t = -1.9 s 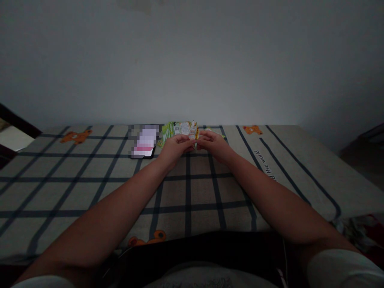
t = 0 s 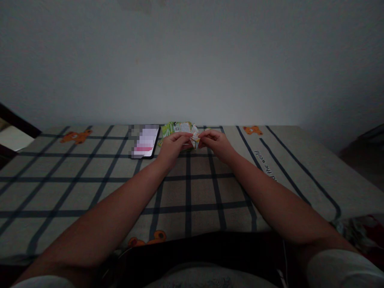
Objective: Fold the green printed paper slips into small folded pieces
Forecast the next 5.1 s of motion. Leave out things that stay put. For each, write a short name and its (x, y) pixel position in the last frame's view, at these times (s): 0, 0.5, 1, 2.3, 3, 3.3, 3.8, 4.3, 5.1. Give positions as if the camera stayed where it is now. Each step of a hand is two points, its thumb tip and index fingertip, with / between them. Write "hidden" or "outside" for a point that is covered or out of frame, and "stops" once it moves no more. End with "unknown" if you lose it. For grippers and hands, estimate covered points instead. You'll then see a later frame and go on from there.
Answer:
right hand: (199, 138)/(198, 138) (198, 139)/(198, 134) (197, 139)/(198, 136) (194, 142)/(194, 145) (192, 148)/(192, 141) (198, 138)/(195, 136) (196, 141)/(196, 138) (199, 135)/(199, 137) (197, 144)/(195, 141)

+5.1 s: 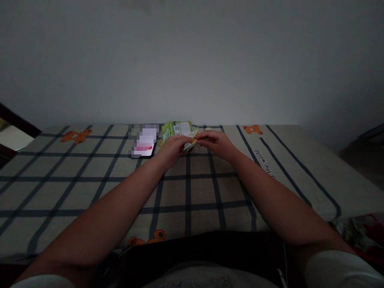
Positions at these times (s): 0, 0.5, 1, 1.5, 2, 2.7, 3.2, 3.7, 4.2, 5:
left hand: (193, 139)/(192, 140) (197, 145)/(196, 150) (198, 140)/(196, 146) (199, 143)/(198, 145) (198, 145)/(197, 146) (197, 141)/(197, 142) (197, 143)/(198, 143) (197, 143)/(196, 145) (196, 140)/(195, 143) (196, 137)/(193, 142)
right hand: (197, 143)/(195, 141) (199, 151)/(198, 148) (198, 146)/(198, 146) (199, 141)/(199, 143) (198, 142)/(198, 144) (198, 138)/(198, 139) (197, 138)/(199, 141) (196, 139)/(198, 145) (194, 143)/(195, 147) (194, 144)/(193, 146)

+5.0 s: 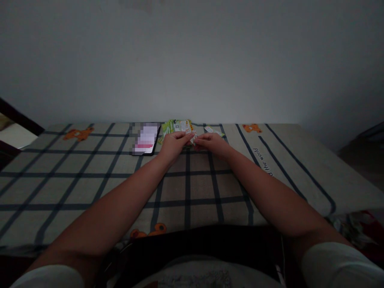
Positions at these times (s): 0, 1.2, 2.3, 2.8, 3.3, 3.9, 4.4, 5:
folded white and yellow printed paper slip: (193, 137) (196, 131) (198, 129) stops
left hand: (195, 134)/(193, 140) (200, 132)/(198, 133) (201, 137)/(200, 131) (203, 138)/(200, 135) (203, 138)/(200, 137) (202, 137)/(199, 137) (202, 136)/(198, 137) (203, 139)/(201, 136)
right hand: (193, 141)/(193, 143) (197, 137)/(198, 139) (199, 137)/(200, 139) (199, 138)/(201, 140) (199, 139)/(202, 141) (199, 137)/(202, 138) stops

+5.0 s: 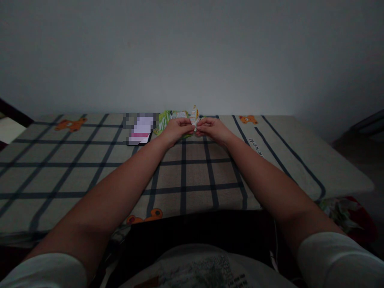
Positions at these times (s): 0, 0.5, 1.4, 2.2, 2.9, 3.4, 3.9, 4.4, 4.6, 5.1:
folded white and yellow printed paper slip: (195, 118) (195, 119) (194, 123) (194, 121) (194, 123) (196, 124) stops
right hand: (195, 128)/(198, 126) (197, 130)/(199, 127) (195, 132)/(198, 129) (192, 131)/(196, 134) (196, 122)/(198, 128) (197, 122)/(199, 124) (196, 125)/(199, 128) (196, 123)/(200, 128) (196, 123)/(200, 127) (196, 123)/(200, 125)

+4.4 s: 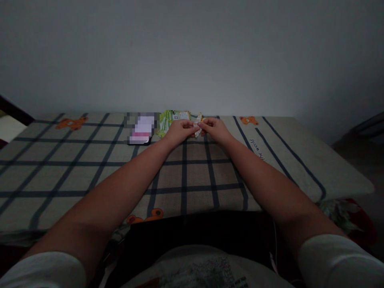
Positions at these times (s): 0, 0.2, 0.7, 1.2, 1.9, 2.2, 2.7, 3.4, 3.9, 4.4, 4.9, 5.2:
left hand: (202, 129)/(198, 129) (200, 129)/(197, 129) (201, 129)/(199, 127) (196, 123)/(193, 113) (198, 123)/(195, 125) (196, 119)/(194, 124) (195, 120)/(192, 126) (196, 122)/(194, 126) (196, 121)/(194, 126) (198, 122)/(197, 125) (194, 122)/(192, 126) (195, 121)/(193, 123)

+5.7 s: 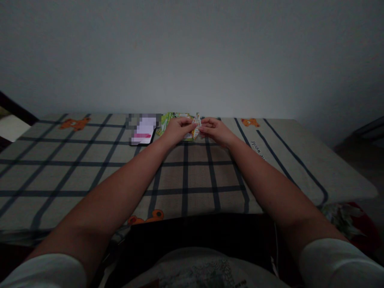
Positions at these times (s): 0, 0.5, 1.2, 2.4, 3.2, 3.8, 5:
right hand: (198, 129)/(200, 126) (197, 130)/(198, 132) (198, 130)/(199, 134) (200, 127)/(201, 130) stops

